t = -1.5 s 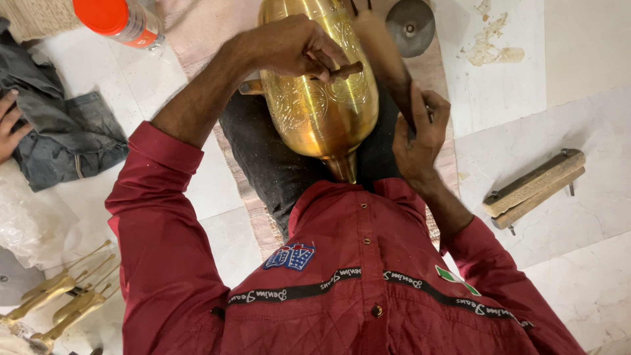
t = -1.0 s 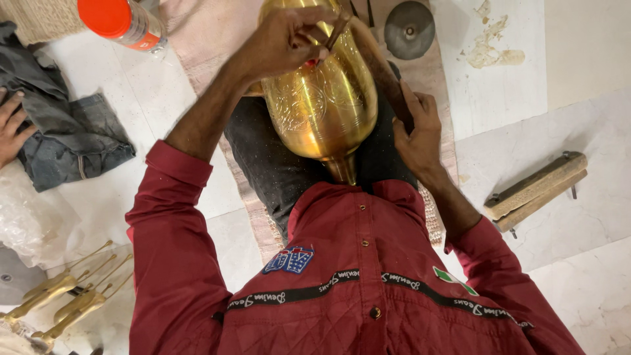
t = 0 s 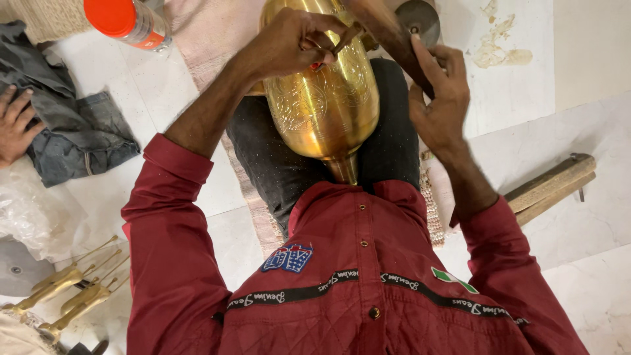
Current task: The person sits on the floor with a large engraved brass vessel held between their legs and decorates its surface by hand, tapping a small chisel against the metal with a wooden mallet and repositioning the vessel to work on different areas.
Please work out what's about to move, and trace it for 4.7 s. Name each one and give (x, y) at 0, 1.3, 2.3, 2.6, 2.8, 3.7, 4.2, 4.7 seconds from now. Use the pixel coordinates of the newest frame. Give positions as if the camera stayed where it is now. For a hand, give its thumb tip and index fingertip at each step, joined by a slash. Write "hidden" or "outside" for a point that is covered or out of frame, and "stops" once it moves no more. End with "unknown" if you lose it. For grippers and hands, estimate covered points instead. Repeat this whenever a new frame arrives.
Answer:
small metal chisel: (345, 40) (352, 60) (323, 26) (322, 25) (322, 25) (334, 45) (316, 31) (329, 35)
flat wooden mallet: (391, 39) (394, 58) (406, 18) (387, 12) (388, 13) (426, 55) (385, 64) (386, 51)
left hand: (327, 55)/(347, 30) (330, 64)/(351, 52) (316, 48)/(323, 27) (314, 48)/(317, 24) (315, 47)/(318, 22) (319, 59)/(334, 38) (315, 50)/(321, 24) (319, 52)/(335, 26)
right hand: (416, 82)/(424, 37) (413, 109)/(428, 79) (419, 43)/outside (420, 43)/outside (420, 46)/(412, 2) (424, 96)/(431, 57) (415, 107)/(411, 70) (431, 81)/(418, 47)

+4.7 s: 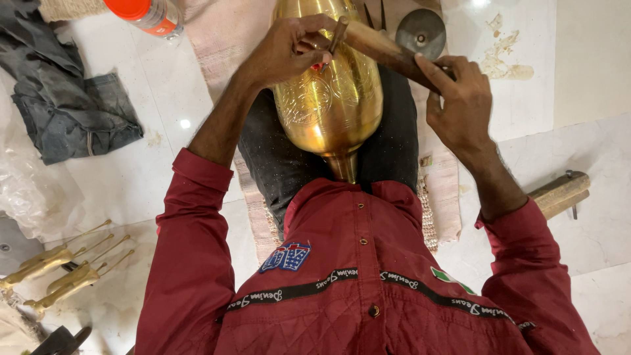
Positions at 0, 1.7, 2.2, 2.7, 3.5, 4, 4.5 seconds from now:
small metal chisel: (337, 35) (306, 39) (304, 39) (279, 33) (314, 27) (307, 25) (317, 26)
flat wooden mallet: (392, 55) hidden (334, 10) (386, 30) (371, 30) (363, 23) (374, 32)
left hand: (326, 51)/(344, 28) (313, 59)/(302, 37) (313, 57)/(301, 34) (291, 51)/(280, 30) (321, 46)/(312, 15) (316, 45)/(304, 11) (320, 47)/(316, 17)

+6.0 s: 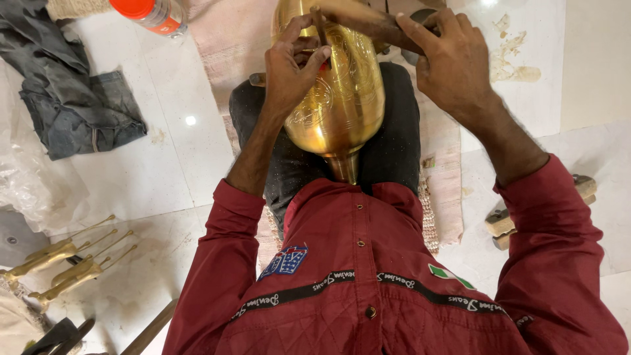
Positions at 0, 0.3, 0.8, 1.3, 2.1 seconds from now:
small metal chisel: (320, 29) (319, 28) (220, 22) (277, 11) (259, 13)
flat wooden mallet: (373, 25) (372, 20) (391, 43) (389, 73) (400, 67)
left hand: (325, 47)/(317, 18) (325, 46)/(316, 16) (233, 19)/(222, 7) outside/(290, 6) outside/(268, 13)
right hand: (429, 50)/(408, 20) (423, 35)/(402, 12) (381, 78)/(386, 71) (363, 114)/(381, 102) (386, 72)/(375, 77)

